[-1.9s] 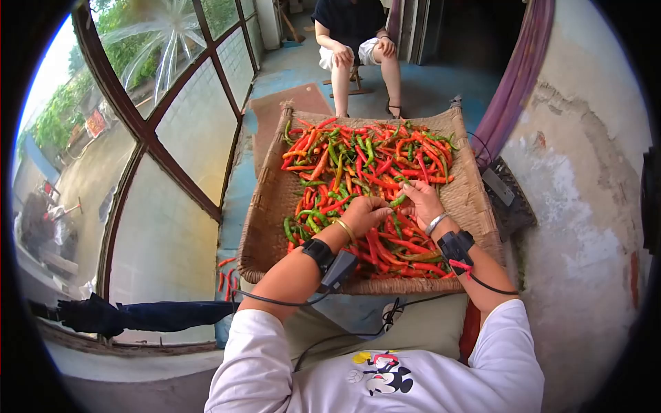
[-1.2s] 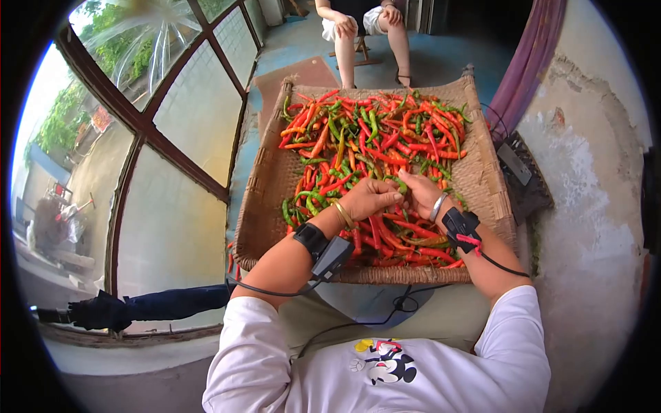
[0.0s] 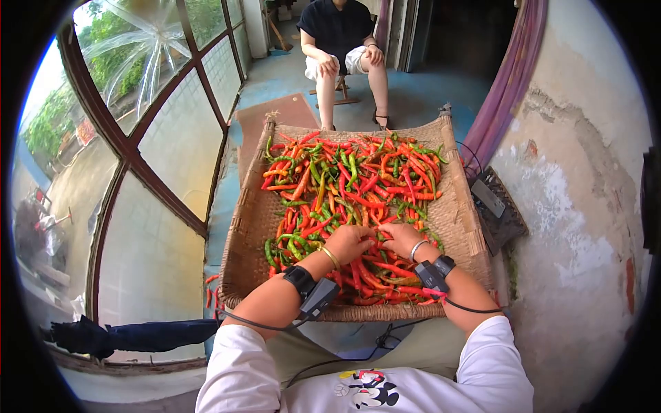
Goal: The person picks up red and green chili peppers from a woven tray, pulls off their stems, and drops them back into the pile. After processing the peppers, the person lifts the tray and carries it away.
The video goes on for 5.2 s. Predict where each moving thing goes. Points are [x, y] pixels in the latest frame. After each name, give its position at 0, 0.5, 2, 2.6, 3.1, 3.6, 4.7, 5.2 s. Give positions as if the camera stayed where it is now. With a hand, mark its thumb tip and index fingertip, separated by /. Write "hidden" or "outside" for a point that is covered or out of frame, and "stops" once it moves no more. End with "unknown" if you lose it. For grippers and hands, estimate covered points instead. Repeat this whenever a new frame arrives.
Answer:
small orange-green chili pepper: hidden hidden [396, 227] [380, 223] [365, 196] hidden hidden hidden
left hand: [371, 242]/[373, 234] [390, 257]/[387, 250] [367, 240]/[369, 232] [377, 242]/[378, 227] [366, 208]/[371, 216] [378, 246]/[381, 235] [392, 262]/[392, 253] [367, 215]/[375, 214]
right hand: [382, 242]/[380, 228] [394, 205]/[391, 204] [412, 228]/[414, 221] [387, 229]/[391, 231] [406, 198]/[395, 206] [386, 261]/[388, 252] [380, 247]/[390, 243] [391, 224]/[393, 213]

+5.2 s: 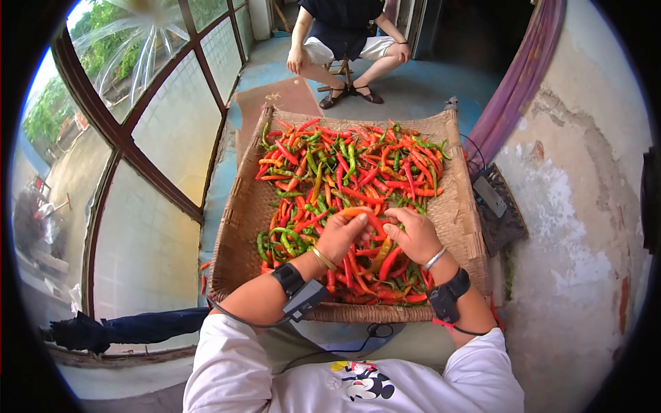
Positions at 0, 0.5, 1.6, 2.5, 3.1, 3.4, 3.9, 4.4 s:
curved orange-red chili pepper: [359, 214] [340, 195] [276, 161] hidden hidden hidden hidden hidden
red chili pepper: hidden hidden hidden [367, 203] [275, 163] hidden hidden hidden
long green chili pepper: [382, 252] [382, 252] [382, 252] [382, 252] [382, 252] [382, 252] [369, 230] [384, 217]
left hand: [363, 214]/[372, 213] [329, 188]/[338, 195] [281, 164]/[294, 168] [364, 213]/[369, 208] [285, 164]/[294, 168] [362, 225]/[362, 220] [370, 229]/[366, 212] [377, 245]/[370, 247]
right hand: [388, 226]/[391, 214] [388, 224]/[382, 218] [383, 230]/[390, 225] [369, 233]/[367, 239] [373, 234]/[376, 231] [370, 250]/[376, 246] [368, 237]/[374, 241] [387, 211]/[384, 220]

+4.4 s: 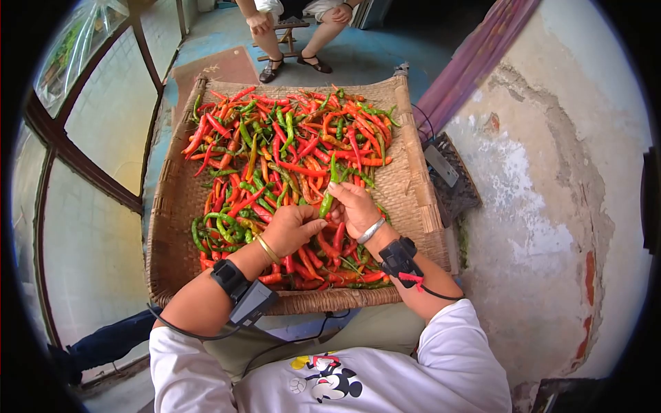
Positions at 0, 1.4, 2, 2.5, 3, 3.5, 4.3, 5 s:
long green chili pepper: [329, 193] [203, 171] stops
thick red chili pepper: hidden [328, 217] [333, 201] [348, 171] [367, 166] [367, 166] hidden hidden
long red chili pepper: hidden hidden hidden hidden [334, 235] [340, 217] [380, 151] [388, 161]
left hand: [323, 225]/[316, 227] [316, 227]/[318, 214] [327, 219]/[322, 227] [312, 200]/[318, 207] [317, 212]/[319, 215] [334, 234]/[337, 231] [324, 231]/[322, 231] [324, 232]/[324, 221]
right hand: [332, 185]/[330, 195] [329, 219]/[327, 208] [354, 172]/[338, 182] [383, 147]/[368, 150] [338, 214]/[354, 217] [357, 182]/[353, 190] [379, 162]/[374, 164] [339, 209]/[345, 207]

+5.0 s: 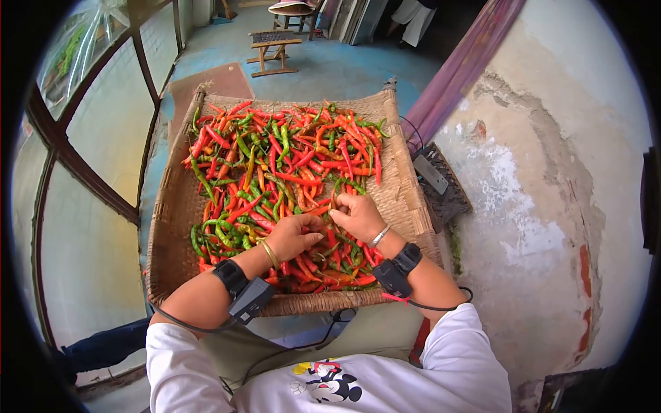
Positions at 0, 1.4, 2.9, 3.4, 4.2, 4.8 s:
slender red chili pepper: hidden hidden [326, 209] [331, 194] [303, 188] [303, 188]
left hand: [319, 235]/[319, 225] [326, 240]/[328, 237] [315, 232]/[318, 220] [320, 233]/[317, 237] [314, 232]/[316, 222] [312, 228]/[314, 218]
right hand: [332, 213]/[338, 211] [331, 207]/[325, 214] [337, 204]/[338, 199] [325, 206]/[325, 211] [326, 204]/[321, 200] [338, 212]/[337, 208]

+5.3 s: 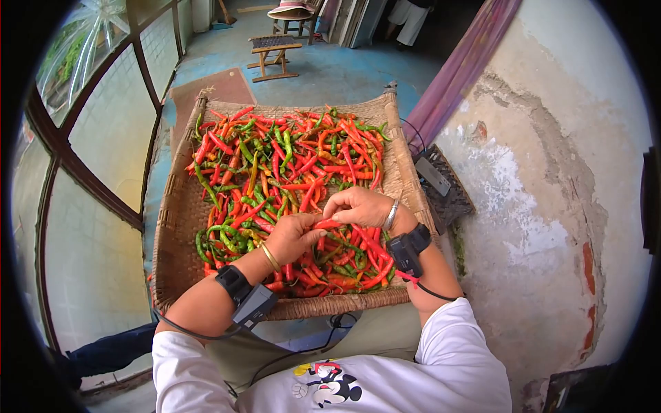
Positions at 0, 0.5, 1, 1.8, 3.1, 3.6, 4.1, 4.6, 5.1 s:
orange-red chili pepper: [328, 224] [330, 216] [326, 163] [325, 166] [325, 166] [325, 166] [325, 166] hidden hidden
thick orange-red chili pepper: hidden hidden [326, 219] [320, 217] [351, 160] hidden hidden hidden hidden
orange-green chili pepper: hidden hidden hidden hidden hidden [310, 226] [311, 225] [320, 195] [328, 166]
left hand: [324, 233]/[325, 221] [318, 224]/[317, 208] [311, 236]/[309, 225] [318, 227]/[316, 213] [317, 222]/[319, 212] [292, 190]/[295, 185] [293, 197]/[308, 209] [303, 206]/[315, 218] [317, 223]/[320, 229]
right hand: [336, 221]/[330, 221] [343, 215]/[340, 218] [344, 174]/[346, 167] [325, 227]/[324, 220] [375, 149]/[357, 148] [304, 227]/[307, 231] [313, 231]/[317, 230] [332, 225]/[328, 216] [323, 249]/[317, 237]

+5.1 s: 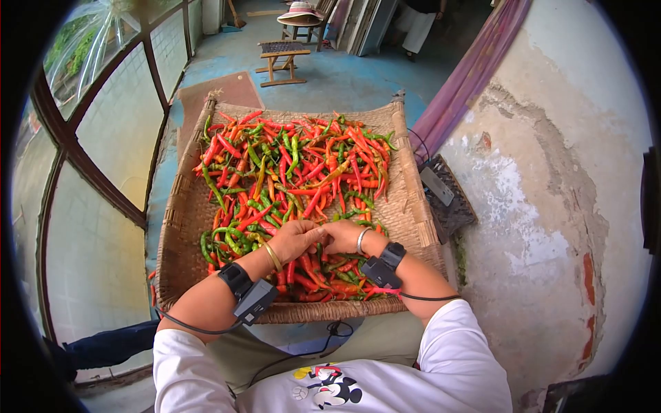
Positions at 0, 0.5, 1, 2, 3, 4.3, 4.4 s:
olive-green chili pepper: hidden [325, 223] [328, 211] [340, 180] [340, 180] hidden hidden
curled green chili pepper: hidden hidden [331, 234] [333, 235] [332, 219] [336, 175] [336, 175]
right hand: [327, 254]/[322, 243] [326, 212]/[319, 200] [338, 200]/[332, 190] [350, 247]/[348, 232] [352, 221]/[350, 211] [363, 254]/[362, 242] [365, 252]/[366, 242]

